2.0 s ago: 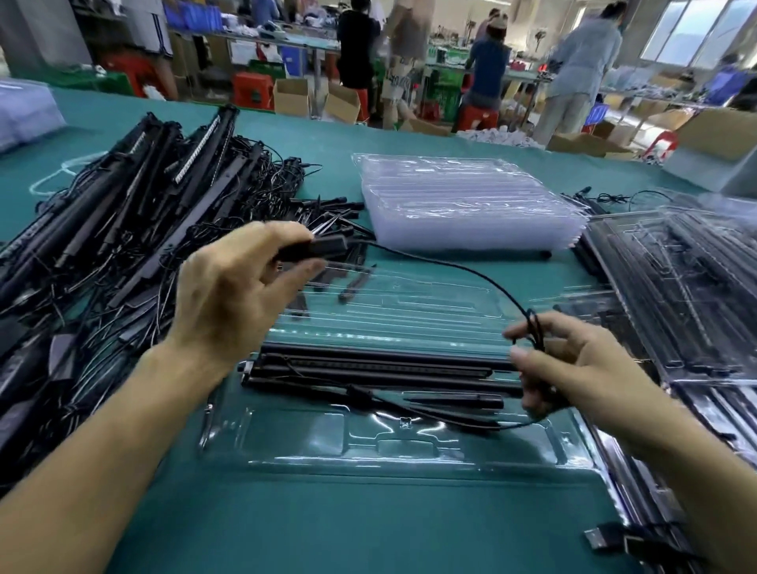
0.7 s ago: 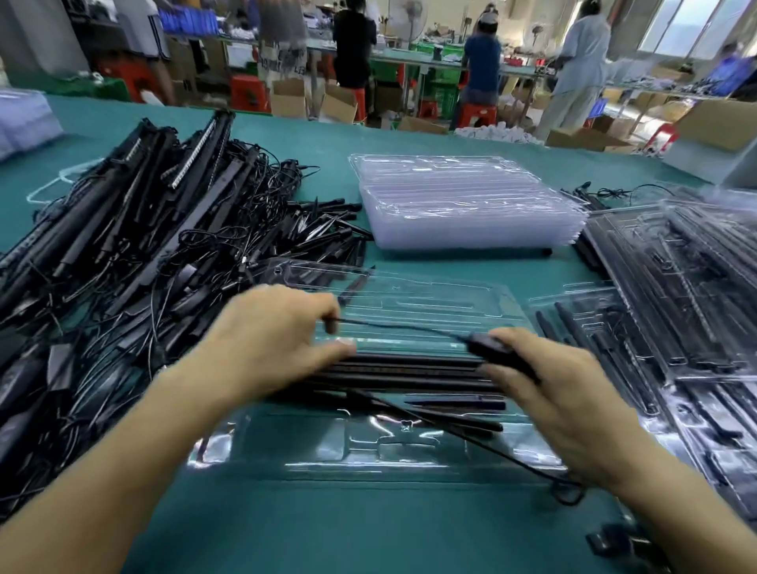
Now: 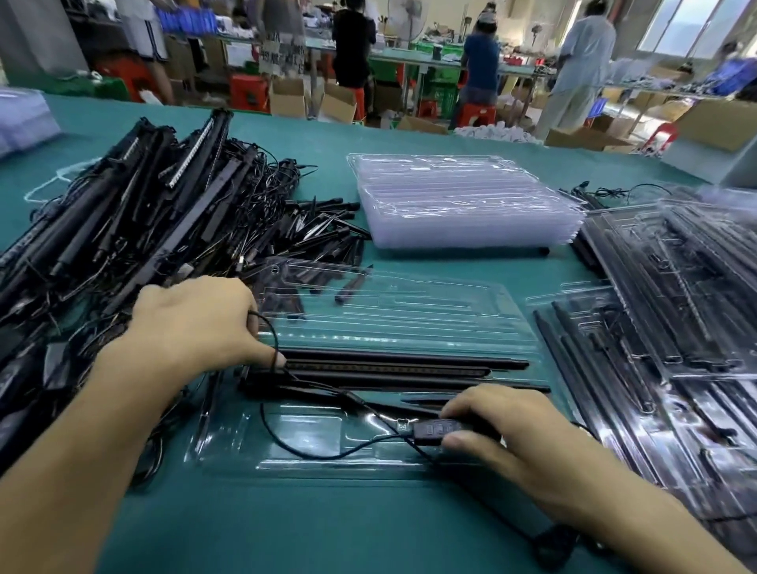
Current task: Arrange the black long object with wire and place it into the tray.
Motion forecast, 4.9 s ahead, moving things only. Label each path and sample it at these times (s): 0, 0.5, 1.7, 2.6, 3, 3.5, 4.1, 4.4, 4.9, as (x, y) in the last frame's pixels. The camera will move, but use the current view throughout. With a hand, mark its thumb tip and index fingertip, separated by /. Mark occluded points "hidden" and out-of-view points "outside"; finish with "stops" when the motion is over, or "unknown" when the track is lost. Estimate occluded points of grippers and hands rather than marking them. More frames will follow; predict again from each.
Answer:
black light bar with cable and inline controller: (435, 431) (425, 432) (421, 437) (413, 446) (410, 446) (406, 446) (410, 446) (410, 448) (420, 449)
left hand: (290, 356)/(243, 336) (389, 433)/(393, 378) (418, 454)/(424, 421) (407, 450)/(416, 433) (405, 455)/(404, 438) (389, 455)/(379, 445) (438, 415)/(437, 407) (467, 416)/(459, 402) (484, 430)/(490, 418)
right hand: (439, 436)/(436, 418) (432, 434)/(432, 416) (525, 442)/(519, 431) (472, 462)/(437, 442) (463, 445)/(423, 441) (473, 436)/(466, 433) (538, 438)/(517, 382) (542, 455)/(524, 395) (488, 448)/(504, 442)

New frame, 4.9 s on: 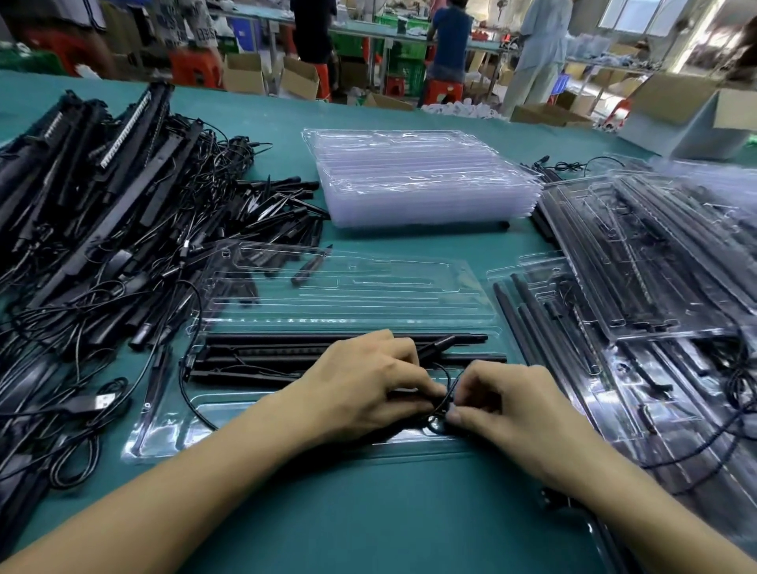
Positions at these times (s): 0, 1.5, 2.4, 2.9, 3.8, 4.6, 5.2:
left hand: (440, 403)/(447, 390) (436, 385)/(429, 352) (414, 367)/(420, 363) (417, 366)/(427, 364) (411, 372)/(427, 369) (413, 369)/(400, 369) (412, 368)/(409, 365)
right hand: (445, 419)/(459, 413) (443, 381)/(469, 391) (469, 357)/(467, 360) (474, 368)/(456, 356) (457, 354)/(453, 359) (443, 362)/(457, 367) (487, 406)/(479, 384)

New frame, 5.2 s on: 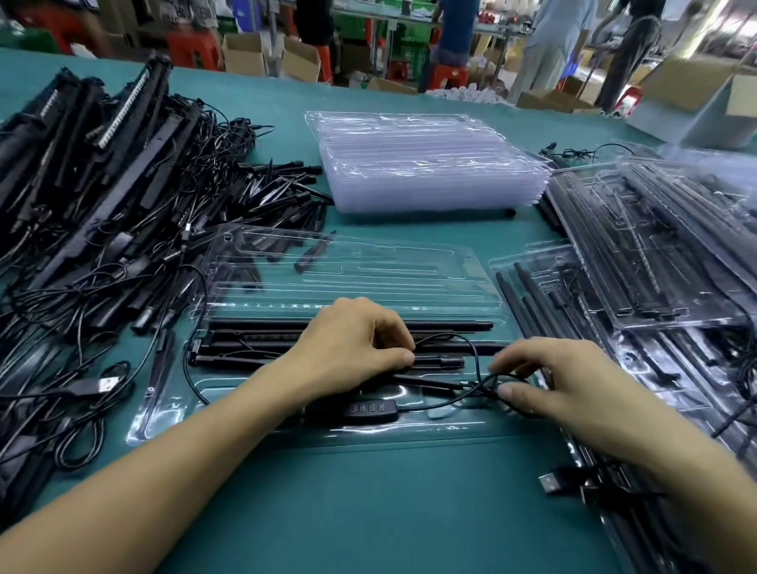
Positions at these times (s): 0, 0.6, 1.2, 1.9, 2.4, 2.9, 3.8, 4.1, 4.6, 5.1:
left hand: (417, 355)/(414, 352) (458, 376)/(470, 322) (469, 407)/(467, 329) (469, 396)/(472, 327) (467, 396)/(471, 331) (468, 400)/(494, 354) (471, 389)/(483, 351) (465, 383)/(481, 367) (471, 387)/(476, 364) (435, 362)/(439, 349)
right hand: (493, 393)/(485, 371) (485, 406)/(475, 395) (509, 408)/(500, 386) (500, 406)/(501, 390) (506, 395)/(496, 393) (487, 404)/(482, 380) (473, 372)/(470, 383) (457, 393)/(476, 369) (462, 269)/(469, 254) (438, 292)/(436, 290)

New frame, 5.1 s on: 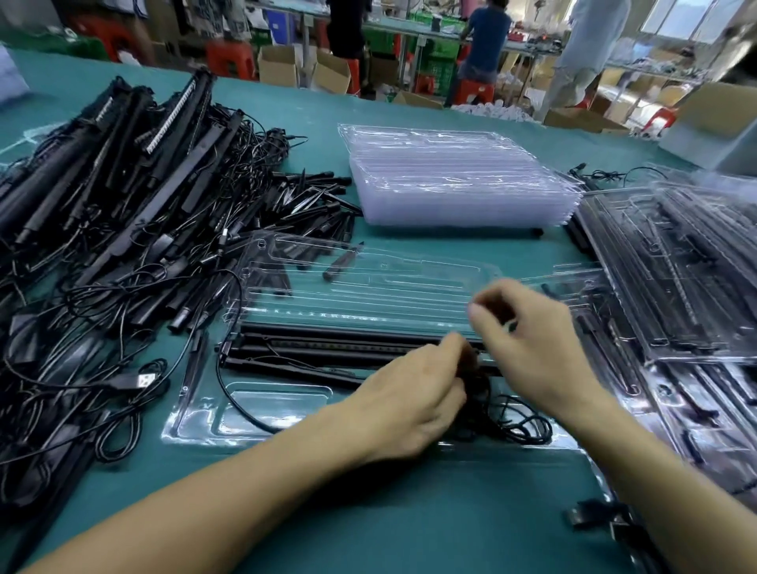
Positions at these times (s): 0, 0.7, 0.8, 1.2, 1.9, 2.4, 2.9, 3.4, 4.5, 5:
black light bar with cable and inline controller: (400, 424) (392, 424) (391, 422) (390, 419) (395, 388) stops
clear plastic clamshell tray: (369, 346) (369, 346) (369, 346) (369, 346) (383, 347) (387, 350) (391, 312) (376, 349) stops
left hand: (461, 381)/(465, 368) (301, 317)/(303, 315) (273, 311)/(271, 309) (177, 286)/(170, 301) (313, 273)/(299, 267) (292, 287)/(277, 266) (222, 232)/(232, 232) (201, 232)/(231, 252) (387, 417)/(389, 386) (387, 388)/(363, 385)
right hand: (468, 311)/(466, 309) (456, 455)/(431, 379) (454, 439)/(430, 372) (455, 435)/(433, 369) (490, 295)/(473, 275) (448, 287)/(466, 261) (489, 252)/(517, 207) (486, 426)/(459, 399) (487, 414)/(490, 410) (508, 410)/(483, 389)

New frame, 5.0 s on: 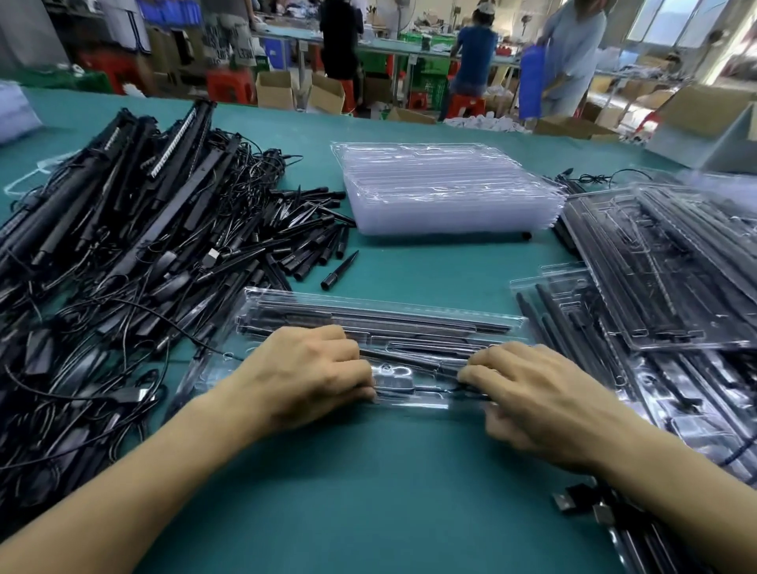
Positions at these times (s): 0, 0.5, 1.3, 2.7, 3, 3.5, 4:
left hand: (379, 383)/(358, 383) (368, 305)/(362, 302) (396, 409)/(385, 370) (411, 385)/(385, 367) (410, 357)/(382, 360) (407, 364)/(381, 367) (405, 394)/(381, 373)
right hand: (496, 402)/(473, 384) (493, 337)/(477, 316) (506, 401)/(502, 383) (546, 406)/(545, 378) (549, 411)/(548, 383) (500, 410)/(498, 365) (545, 436)/(547, 411)

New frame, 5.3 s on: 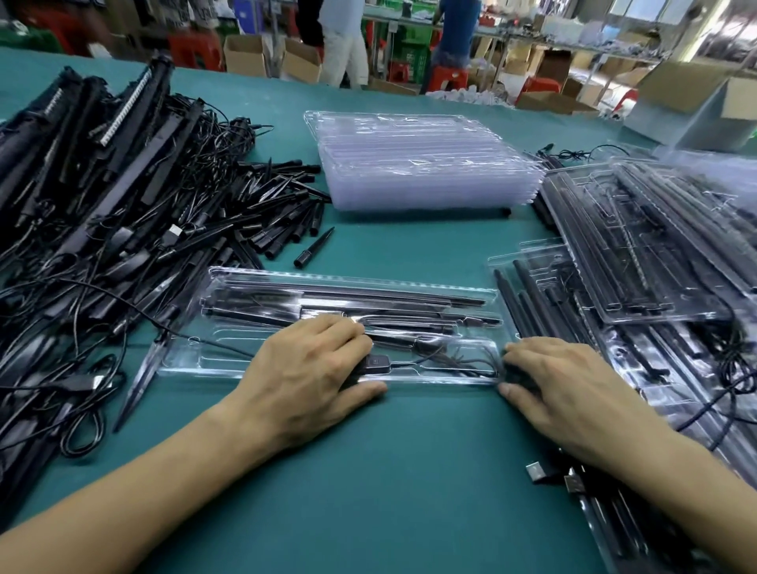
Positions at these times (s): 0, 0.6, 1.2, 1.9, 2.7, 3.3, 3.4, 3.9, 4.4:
clear plastic clamshell tray: (345, 330) (348, 331) (350, 330) (350, 329) (350, 331) (348, 332) (349, 331) (352, 331) (361, 330)
left hand: (384, 376)/(359, 353) (382, 381)/(354, 358) (368, 372)/(341, 355) (361, 370)/(338, 356) (372, 378)/(340, 356) (372, 376)/(336, 355) (371, 376)/(336, 354) (369, 380)/(341, 354) (288, 292)/(243, 219)
right hand: (499, 387)/(508, 370) (443, 379)/(445, 337) (364, 367)/(362, 350) (358, 356)/(367, 363) (364, 350)/(372, 334) (360, 352)/(369, 333) (359, 352)/(372, 327) (376, 341)/(382, 276) (381, 314)/(397, 281)

